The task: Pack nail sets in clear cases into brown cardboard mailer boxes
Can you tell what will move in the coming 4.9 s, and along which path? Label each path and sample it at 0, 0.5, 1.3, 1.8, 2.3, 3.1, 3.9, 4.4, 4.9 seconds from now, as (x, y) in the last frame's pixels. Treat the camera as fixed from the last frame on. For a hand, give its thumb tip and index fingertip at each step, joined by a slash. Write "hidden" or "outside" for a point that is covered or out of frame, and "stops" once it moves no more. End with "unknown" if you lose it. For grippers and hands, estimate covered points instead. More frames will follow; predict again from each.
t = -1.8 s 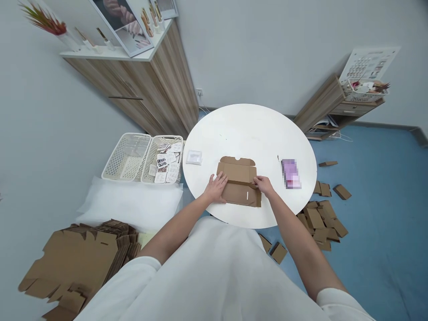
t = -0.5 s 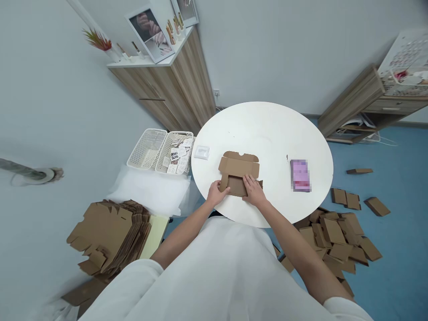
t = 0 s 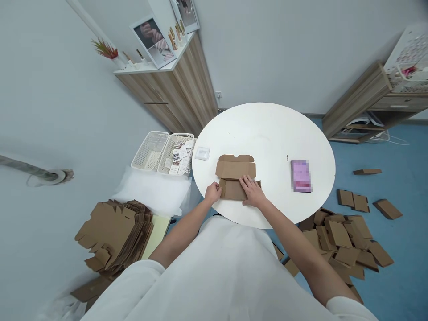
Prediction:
brown cardboard mailer box: (235, 179) (235, 180) (242, 180) (244, 179) (246, 179) (251, 171) stops
small white wrapped nail case: (203, 153) (203, 153) (203, 153) (203, 153) (203, 153) (203, 153) (202, 153) (206, 160) (241, 174)
left hand: (221, 189)/(220, 189) (227, 194)/(220, 179) (233, 204)/(230, 177) (239, 205)/(233, 178) (234, 203)/(227, 189) (236, 200)/(231, 187) (199, 157)/(197, 154) (200, 163)/(202, 160) (234, 181)/(236, 175)
right hand: (243, 204)/(240, 180) (244, 205)/(240, 181) (260, 197)/(266, 183) (259, 192)/(261, 186) (259, 195)/(264, 190) (264, 198)/(270, 193) (208, 157)/(212, 156) (211, 163)/(215, 162) (248, 182)/(249, 178)

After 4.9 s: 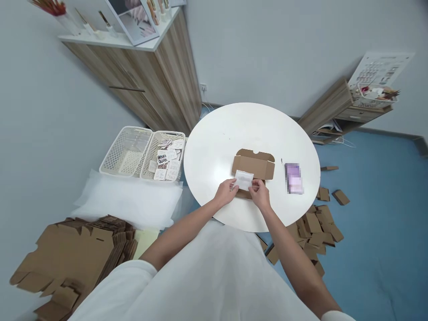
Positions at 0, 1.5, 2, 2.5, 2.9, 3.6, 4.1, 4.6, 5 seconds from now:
brown cardboard mailer box: (252, 173) (246, 175) (246, 174) (246, 183) (246, 187) (243, 191) (244, 193) (245, 189) (245, 181)
left hand: (237, 187)/(237, 180) (229, 186)/(228, 184) (222, 159)/(226, 163) (219, 168)/(231, 170) (226, 177)/(233, 179) (232, 196)/(226, 189) (229, 213)/(228, 195) (233, 199)/(231, 186) (232, 182)/(231, 179)
right hand: (250, 188)/(251, 184) (260, 188)/(259, 184) (268, 165)/(261, 167) unknown

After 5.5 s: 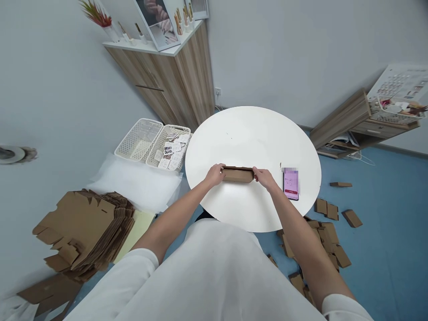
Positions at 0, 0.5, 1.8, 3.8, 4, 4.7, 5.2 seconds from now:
brown cardboard mailer box: (237, 175) (238, 174) (236, 180) (332, 248) (376, 272) hidden hidden
left hand: (224, 174)/(226, 167) (224, 172)/(226, 166) (223, 179)/(223, 176) (320, 249)/(320, 227) (358, 268)/(357, 244) (287, 225)/(283, 213) (218, 205)/(216, 197)
right hand: (254, 167)/(256, 178) (254, 168)/(254, 177) (250, 185)/(251, 177) (337, 271)/(344, 270) (368, 292)/(382, 299) (316, 239)/(314, 232) (246, 205)/(245, 204)

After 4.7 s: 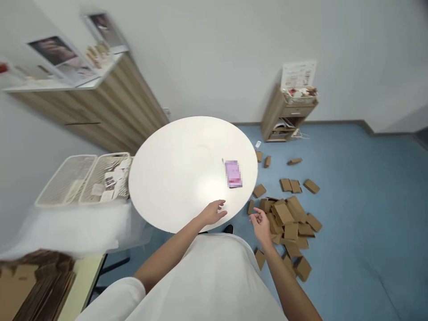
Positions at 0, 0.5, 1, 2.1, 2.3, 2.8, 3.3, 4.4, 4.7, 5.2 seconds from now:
white nail set card with dark nails: (112, 181) (112, 181) (112, 181) (112, 181) (112, 181) (113, 183) (113, 183) (105, 180) (105, 181) (133, 190)
left hand: (227, 213)/(226, 203) (157, 218)/(159, 211) (108, 239)/(113, 232) (100, 191)/(101, 188) (108, 187)/(109, 184) (113, 189)/(114, 186) (113, 189)/(111, 186) (97, 185)/(95, 182) (97, 188)/(104, 187) (123, 194)/(130, 194)
right hand: (253, 215)/(254, 210) (184, 208)/(188, 208) (123, 215)/(131, 213) (112, 191)/(111, 187) (113, 185)/(110, 184) (119, 182)/(114, 181) (113, 184)/(115, 177) (102, 178)/(111, 177) (99, 180)/(112, 175) (133, 183)/(138, 181)

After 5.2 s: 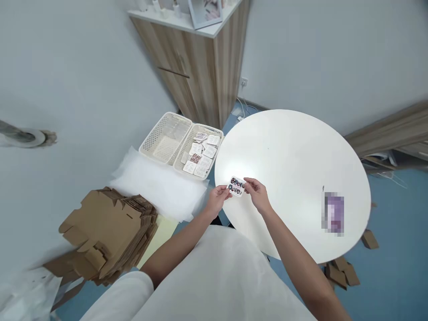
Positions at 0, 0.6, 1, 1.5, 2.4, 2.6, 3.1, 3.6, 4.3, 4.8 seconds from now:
white nail set card with dark nails: (236, 186) (273, 207) (271, 213) (279, 216) (279, 216) (280, 217) (281, 220) (269, 215) (238, 190) (228, 186)
left hand: (230, 189)/(230, 188) (264, 210)/(262, 204) (265, 208)/(264, 206) (267, 204)/(267, 200) (272, 216)/(269, 215) (273, 216)/(270, 215) (274, 231)/(278, 208) (263, 224)/(266, 205) (234, 201)/(233, 184) (225, 195)/(224, 180)
right hand: (246, 184)/(243, 179) (284, 208)/(279, 203) (282, 210)/(277, 205) (287, 212)/(282, 209) (292, 224)/(289, 209) (286, 231)/(289, 208) (286, 233)/(288, 211) (275, 227)/(278, 207) (243, 200)/(246, 183) (232, 194)/(236, 179)

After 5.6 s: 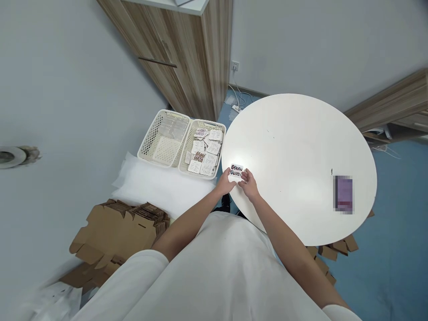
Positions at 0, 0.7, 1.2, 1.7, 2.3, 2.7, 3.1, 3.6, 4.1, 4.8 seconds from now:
empty clear plastic case: hidden hidden hidden hidden hidden hidden hidden (175, 140) (176, 143) (165, 167)
right hand: (239, 183)/(246, 169) (239, 182)/(246, 168) (239, 182)/(246, 168) (249, 193)/(254, 177) (234, 203)/(235, 191) (195, 199)/(196, 191) (190, 163)/(189, 157) (179, 141)/(178, 138) (181, 140)/(178, 140) (174, 169)/(168, 163)

